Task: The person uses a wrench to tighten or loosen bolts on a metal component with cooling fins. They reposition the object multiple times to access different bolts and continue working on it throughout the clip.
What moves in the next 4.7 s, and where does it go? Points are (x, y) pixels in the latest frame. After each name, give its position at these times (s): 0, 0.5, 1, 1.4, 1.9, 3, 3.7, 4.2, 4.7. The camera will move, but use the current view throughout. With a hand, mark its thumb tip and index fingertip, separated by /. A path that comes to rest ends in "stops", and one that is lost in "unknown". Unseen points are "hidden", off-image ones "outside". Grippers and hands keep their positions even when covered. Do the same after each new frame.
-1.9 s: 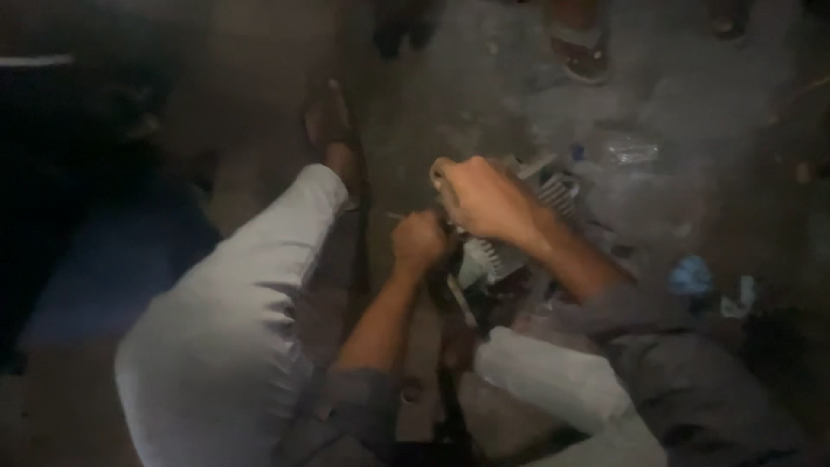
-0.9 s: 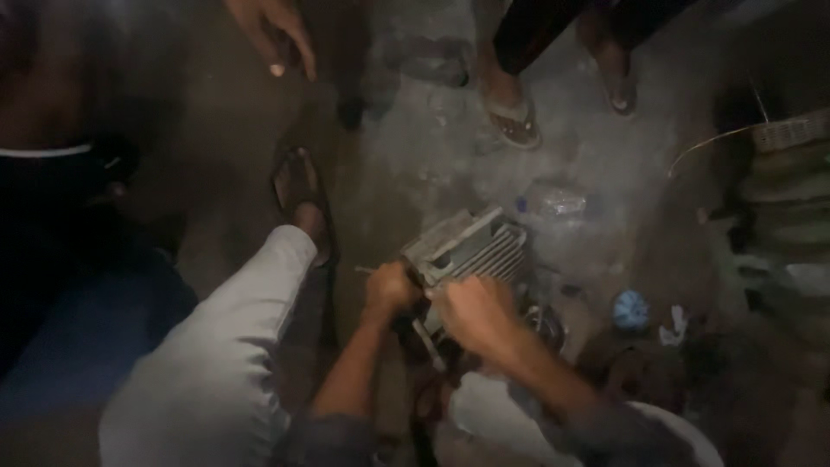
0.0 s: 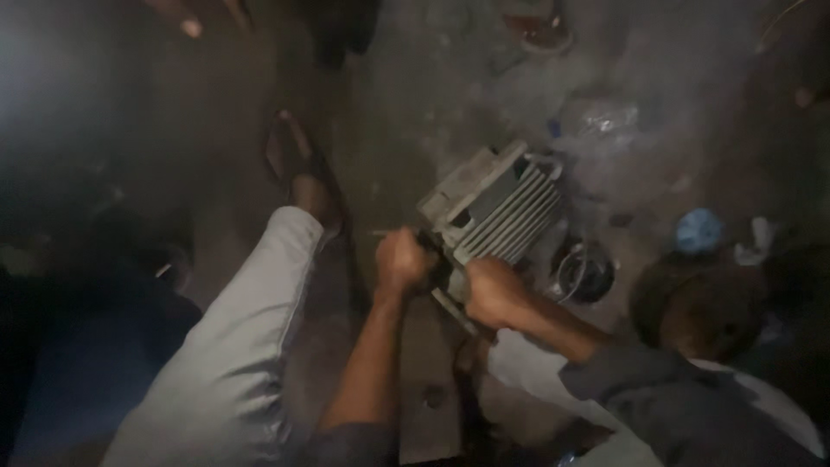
finned metal motor housing: (493, 214) (492, 213) (486, 216) (476, 226) (476, 243) (482, 229) (490, 222) (486, 207) (487, 224)
metal wrench: (454, 261) (453, 259) (556, 176) (529, 164) (548, 167) (407, 191) (442, 214) (433, 212) (424, 210)
left hand: (432, 254)/(414, 245) (433, 240)/(414, 230) (414, 236)/(405, 225) (370, 237)/(367, 223) (424, 334)/(415, 333) (461, 271)/(444, 247) (480, 277)/(442, 251) (475, 275)/(450, 250) (481, 284)/(447, 248)
right hand: (473, 300)/(475, 284) (468, 284)/(467, 276) (551, 195)/(552, 194) (536, 169)/(535, 160) (554, 174)/(556, 163) (372, 122)/(384, 155) (395, 125)/(409, 167) (360, 140)/(379, 178) (368, 141)/(385, 170)

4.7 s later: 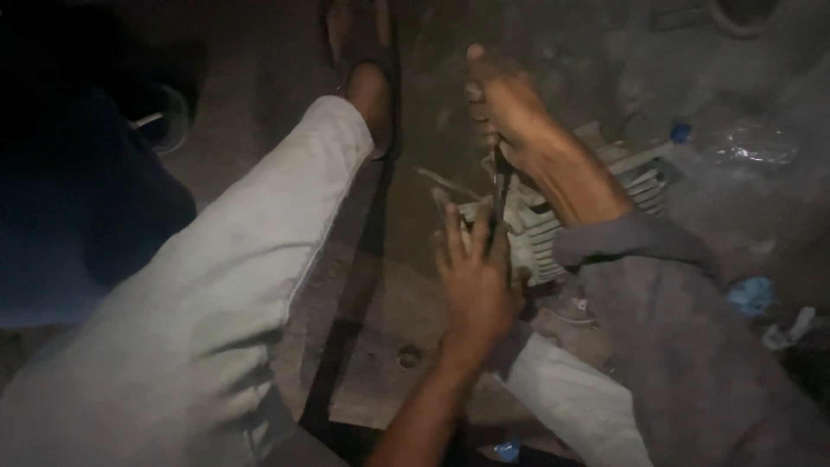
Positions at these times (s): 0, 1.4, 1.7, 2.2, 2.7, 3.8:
finned metal motor housing: (560, 214) (592, 195) (589, 180) (578, 193) stops
metal wrench: (501, 171) (500, 168) (497, 176) (501, 196) hidden (504, 162)
left hand: (522, 277)/(503, 223) (474, 181)/(460, 172) (471, 186)/(462, 169) (459, 180)/(457, 164) (479, 188)/(473, 170) (479, 207)/(480, 185)
right hand: (472, 54)/(476, 101) (459, 51)/(458, 94) (448, 43)/(437, 80) (475, 71)/(472, 108) (531, 144)/(530, 188) (475, 39)/(470, 76)

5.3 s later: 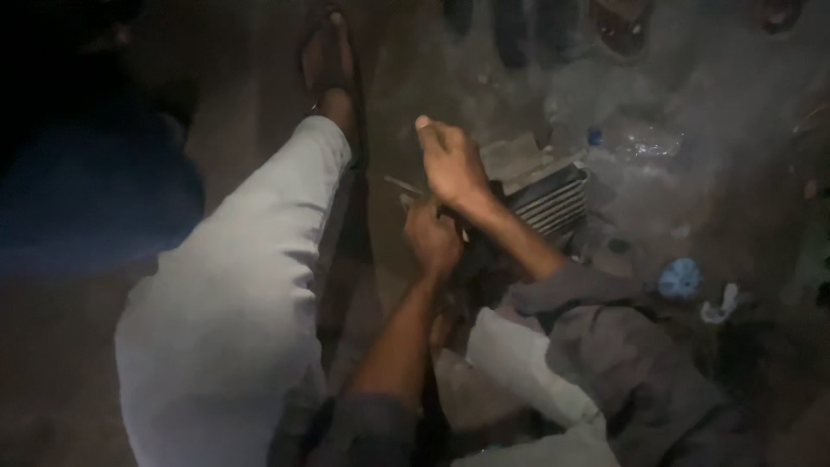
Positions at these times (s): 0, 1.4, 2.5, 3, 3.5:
finned metal motor housing: (519, 201) (497, 207) (489, 183) (483, 187) (481, 200)
left hand: (449, 211)/(450, 206) (491, 257)/(485, 234) (437, 246)/(418, 246) (440, 254)/(436, 250) (441, 276)/(406, 260)
right hand: (423, 117)/(429, 147) outside/(515, 25) (679, 186)/(615, 174) (814, 198)/(795, 182) (566, 204)/(569, 201)

